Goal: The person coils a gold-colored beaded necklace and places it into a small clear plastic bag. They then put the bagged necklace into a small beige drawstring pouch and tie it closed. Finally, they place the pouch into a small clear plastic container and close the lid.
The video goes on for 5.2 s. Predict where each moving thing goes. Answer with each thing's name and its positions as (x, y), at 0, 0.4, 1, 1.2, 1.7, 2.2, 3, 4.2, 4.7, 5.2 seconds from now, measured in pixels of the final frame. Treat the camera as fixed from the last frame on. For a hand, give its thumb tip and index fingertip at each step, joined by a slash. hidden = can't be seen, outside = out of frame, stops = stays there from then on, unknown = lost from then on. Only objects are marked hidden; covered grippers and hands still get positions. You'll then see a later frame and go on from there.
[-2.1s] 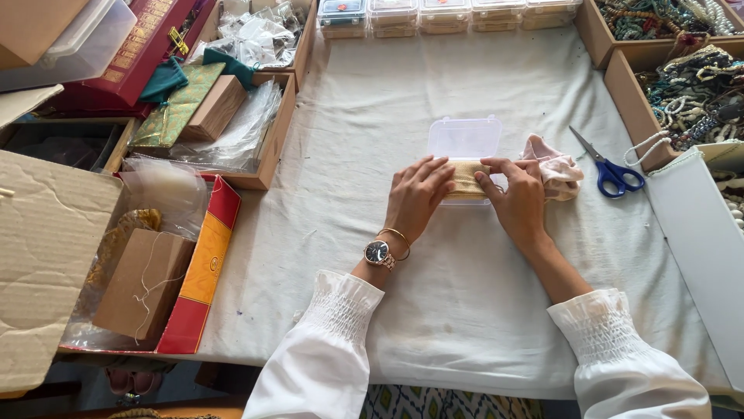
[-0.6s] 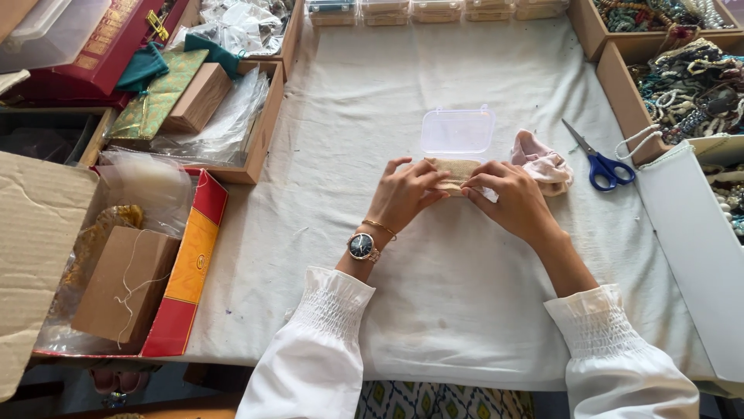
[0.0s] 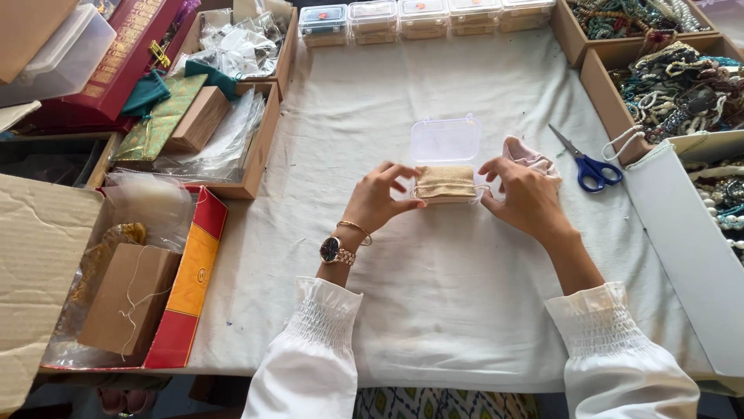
left hand: (426, 206)/(416, 176) (419, 202)/(419, 190) (425, 186)/(431, 157) (426, 189)/(426, 156) (425, 190)/(423, 179) (446, 198)/(443, 174) (460, 221)/(460, 192) (442, 196)/(439, 177) (418, 195)/(410, 189) (428, 193)/(416, 192)
right hand: (484, 192)/(483, 175) (482, 178)/(481, 172) (469, 186)/(468, 177) (468, 187)/(469, 175) (471, 187)/(470, 174) (480, 185)/(481, 179) (474, 185)/(476, 182) (465, 192)/(467, 187) stops

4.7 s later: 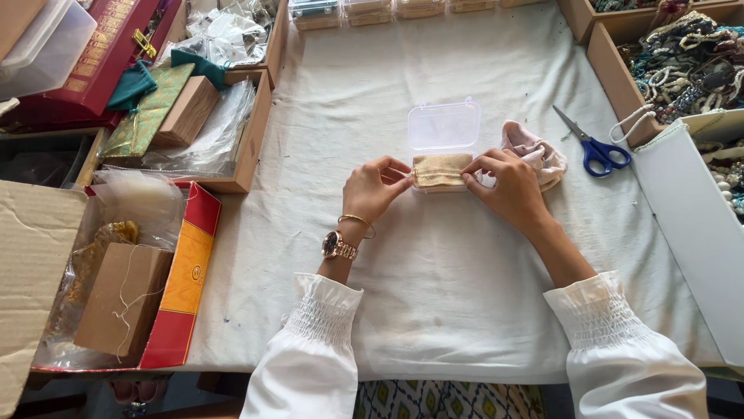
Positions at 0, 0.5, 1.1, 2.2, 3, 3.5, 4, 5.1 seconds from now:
pale pink cloth: (536, 155) (536, 155) (536, 155) (536, 155) (536, 155) (536, 155) (500, 150) (456, 172)
left hand: (414, 181)/(406, 175) (423, 179)/(411, 179) (424, 178)/(391, 139) (427, 194)/(434, 172) (441, 181)/(436, 148) (452, 216)/(438, 187) (437, 206)/(435, 166) (440, 208)/(435, 166)
right hand: (464, 177)/(466, 173) (463, 177)/(465, 174) (464, 178)/(490, 123) (458, 207)/(455, 162) (460, 176)/(461, 145) (486, 165)/(472, 150) (494, 155)/(494, 139) (463, 184)/(452, 177)

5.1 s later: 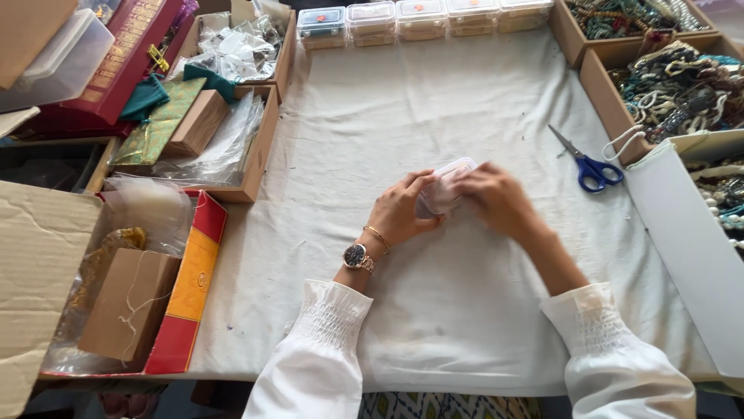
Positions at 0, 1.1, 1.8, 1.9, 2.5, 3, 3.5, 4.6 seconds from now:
pale pink cloth: (456, 186) (508, 172) (472, 193) (470, 194) (468, 169) (463, 169) (450, 176) (462, 171)
left hand: (439, 221)/(435, 180) (438, 206)/(434, 174) (440, 213)/(434, 178) (439, 213)/(434, 179) (443, 211)/(429, 178) (442, 213)/(415, 164) (442, 213)/(414, 164) (444, 213)/(424, 168)
right hand: (463, 199)/(452, 191) (493, 172)/(499, 151) (461, 203)/(440, 191) (456, 205)/(435, 195) (470, 189)/(456, 178) (472, 185)/(454, 166) (442, 198)/(439, 175) (469, 188)/(456, 175)

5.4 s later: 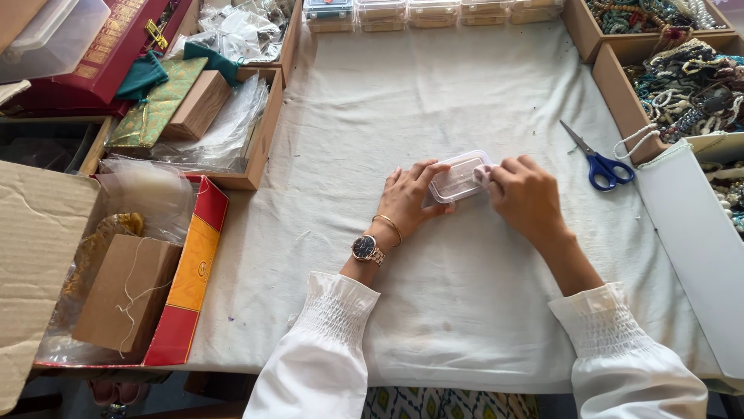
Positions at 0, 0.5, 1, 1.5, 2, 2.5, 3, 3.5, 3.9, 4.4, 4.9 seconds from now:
small clear plastic container with hinged lid: (459, 178) (460, 178) (459, 179) (459, 177) (460, 174) (459, 174) (460, 180) (454, 167) (458, 161) (460, 164) (460, 171)
beige drawstring pouch: (459, 179) (459, 179) (459, 181) hidden hidden hidden (460, 181) (460, 172) (461, 164) (462, 168) (461, 177)
pale pink cloth: (485, 176) (483, 176) (485, 174) (488, 185) (499, 185) (500, 180) (487, 175) (536, 168) (564, 157) stops
left hand: (452, 211)/(446, 165) (452, 210)/(446, 166) (452, 211)/(445, 166) (445, 211)/(431, 150) (451, 212)/(433, 154) (451, 212)/(431, 151) (453, 211)/(440, 165) (453, 192)/(437, 158) (435, 173)/(435, 150) (438, 177)/(437, 152) (435, 185)/(436, 162)
right hand: (492, 178)/(493, 177) (483, 181)/(486, 181) (484, 176)/(488, 176) (450, 203)/(439, 186) (457, 198)/(447, 187) (447, 202)/(433, 192) (484, 184)/(483, 178) (541, 150)/(538, 132) (482, 182)/(501, 132) (486, 177)/(494, 148) (484, 181)/(486, 156)

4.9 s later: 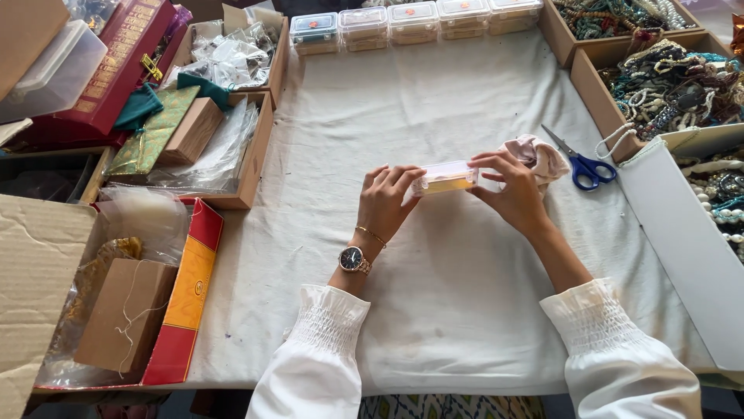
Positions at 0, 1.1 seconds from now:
small clear plastic container with hinged lid: (444, 178) (433, 197)
pale pink cloth: (537, 159) (436, 194)
left hand: (422, 194)/(420, 172) (436, 228)/(421, 177)
right hand: (468, 187)/(468, 162) (449, 203)/(434, 193)

